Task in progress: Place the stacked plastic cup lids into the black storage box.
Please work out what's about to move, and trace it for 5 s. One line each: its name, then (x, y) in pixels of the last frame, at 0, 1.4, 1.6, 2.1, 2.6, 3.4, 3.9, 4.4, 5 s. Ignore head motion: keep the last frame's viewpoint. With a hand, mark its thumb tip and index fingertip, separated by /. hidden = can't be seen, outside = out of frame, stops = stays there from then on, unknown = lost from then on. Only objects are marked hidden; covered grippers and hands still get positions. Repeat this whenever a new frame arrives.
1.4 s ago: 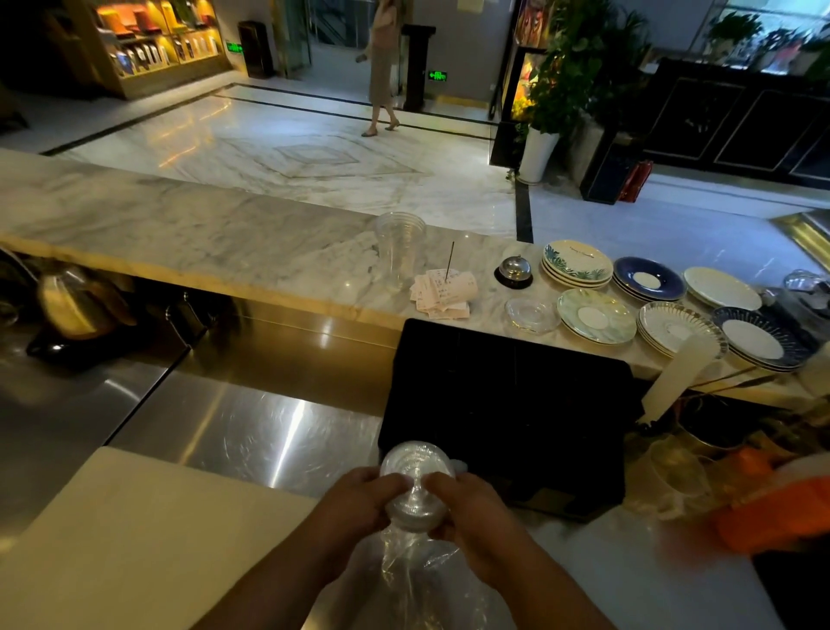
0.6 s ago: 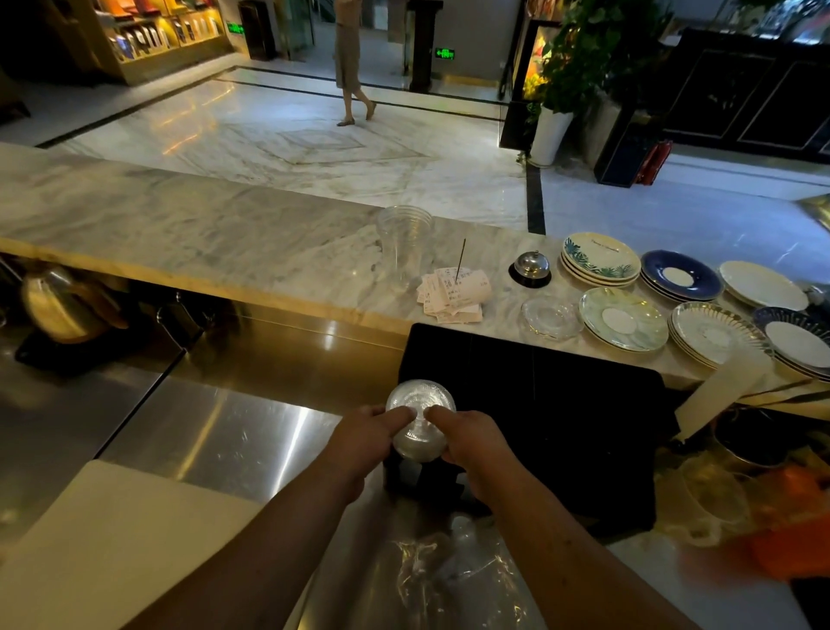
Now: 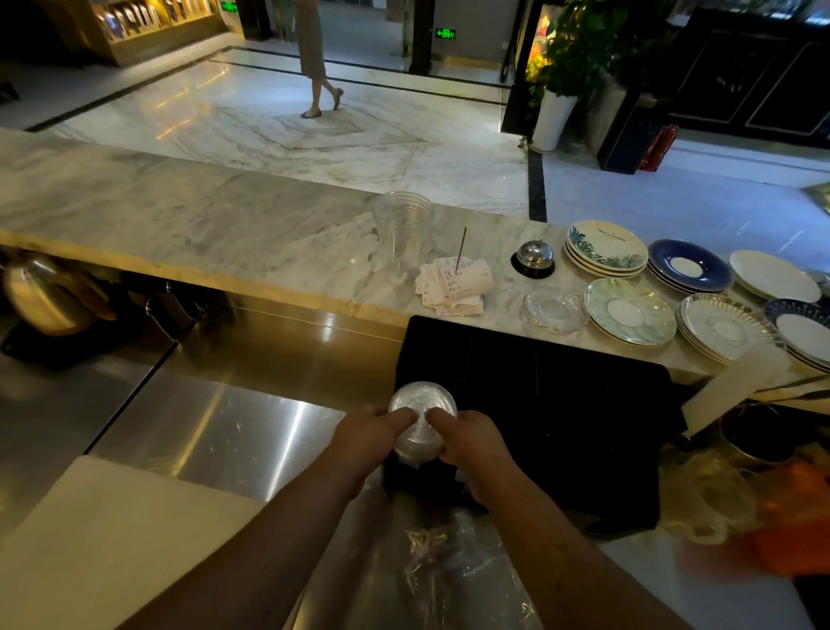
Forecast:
stack of clear plastic cup lids: (421, 418) (419, 428) (419, 432) (422, 438) (418, 442) (420, 434) stops
left hand: (411, 409)/(407, 417) (409, 420)/(399, 420) (414, 427)/(396, 421) (406, 432)/(396, 427) (404, 489)/(398, 439) (407, 497)/(409, 446) (412, 485)/(415, 442) (409, 507)/(413, 488) (415, 475)/(414, 431)
right hand: (429, 409)/(431, 418) (426, 421)/(438, 422) (427, 429)/(434, 434) (431, 435)/(450, 422) (434, 435)/(445, 424) (421, 494)/(422, 446) (419, 479)/(425, 433) (434, 471)/(422, 428) (436, 474)/(428, 425)

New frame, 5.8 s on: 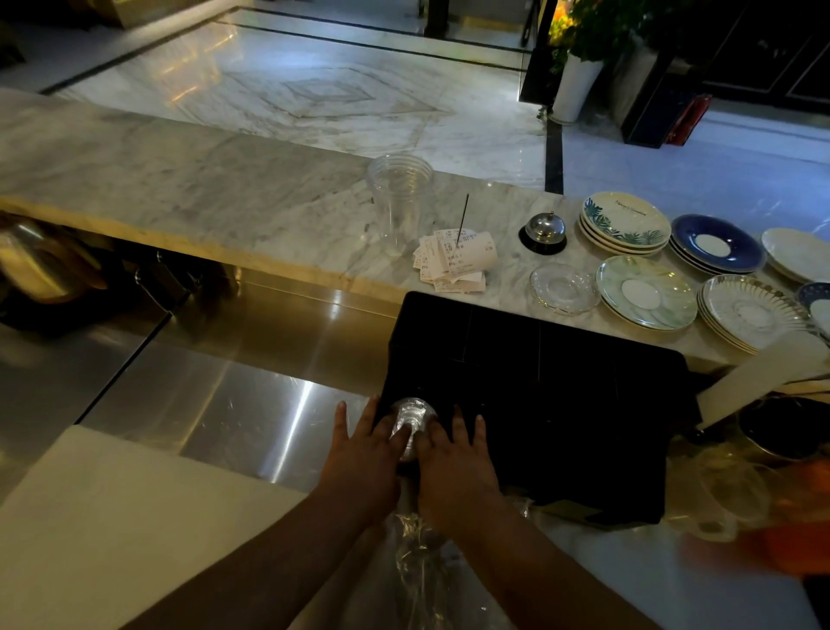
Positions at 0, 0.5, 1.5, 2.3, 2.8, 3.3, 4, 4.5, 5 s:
stack of clear plastic cup lids: (411, 423) (415, 421) (402, 416) (408, 419) (411, 420) (388, 438) (411, 415) (412, 423) (409, 422)
small bunch of clear plastic lids: hidden hidden outside (631, 611) (465, 464) (400, 415) hidden hidden hidden
left hand: (403, 465)/(409, 411) (404, 461)/(412, 404) (392, 473)/(402, 411) (391, 476)/(394, 415) (393, 477)/(401, 416) (387, 465)/(377, 404) (392, 460)/(393, 411) (391, 467)/(396, 412) (388, 474)/(392, 407)
right hand: (409, 471)/(418, 414) (441, 481)/(440, 425) outside outside/(641, 563) (447, 489)/(463, 419) (395, 442)/(411, 383) (409, 440)/(415, 411) (416, 456)/(414, 406) (420, 468)/(421, 407)

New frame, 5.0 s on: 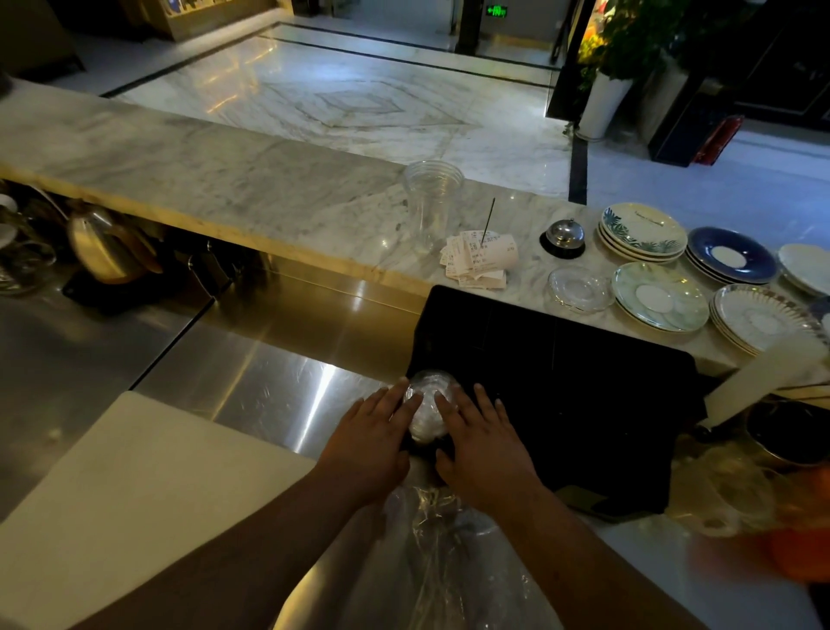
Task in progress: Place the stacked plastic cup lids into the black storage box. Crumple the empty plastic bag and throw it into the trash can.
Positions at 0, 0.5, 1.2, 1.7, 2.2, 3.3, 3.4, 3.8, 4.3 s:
empty clear plastic bag: (467, 559) (467, 559) (467, 559) (479, 587) (501, 558) (562, 440) (565, 459) (588, 567) (654, 613)
left hand: (409, 448)/(415, 388) (409, 493)/(415, 432) (432, 557)/(413, 526) (425, 524)/(429, 530) (441, 473)/(424, 431) (457, 547)/(484, 515) (480, 582)/(492, 566) outside outside
right hand: (439, 443)/(442, 389) (484, 508)/(499, 446) (527, 575)/(561, 555) (553, 586)/(558, 594) (593, 555)/(598, 548) (639, 629)/(628, 622) outside outside outside

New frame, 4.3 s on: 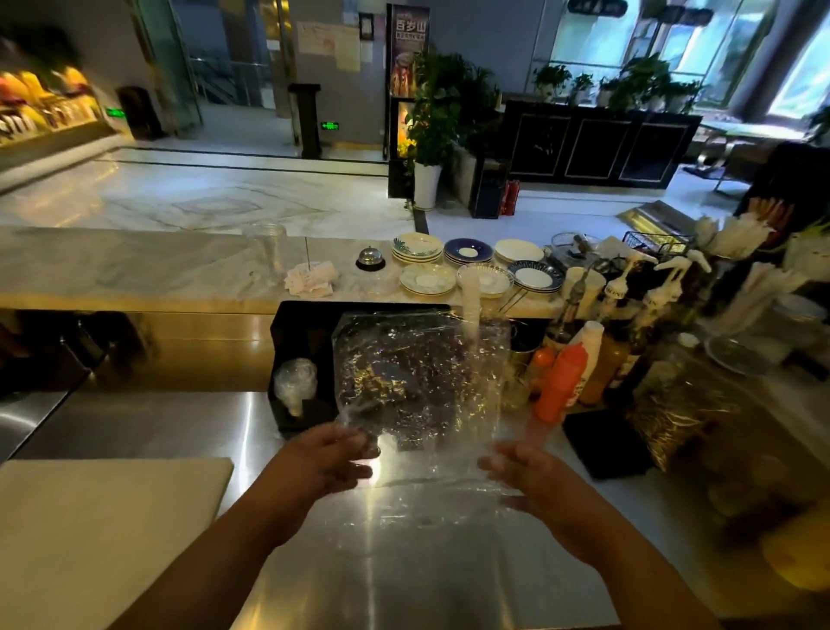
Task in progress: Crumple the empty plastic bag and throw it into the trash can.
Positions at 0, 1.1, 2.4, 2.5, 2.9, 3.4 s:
empty clear plastic bag: (419, 416) (410, 419) (453, 434) (463, 440) (528, 467) (636, 603)
left hand: (361, 438)/(369, 438) (337, 422)/(351, 410) (444, 427)/(445, 429) (457, 431)/(460, 437) (492, 470)/(505, 449) (602, 557)/(602, 542)
right hand: (488, 461)/(482, 446) (494, 410)/(476, 416) (478, 450)/(482, 438) (488, 467)/(479, 454) (573, 479)/(556, 471) (684, 610)/(668, 604)

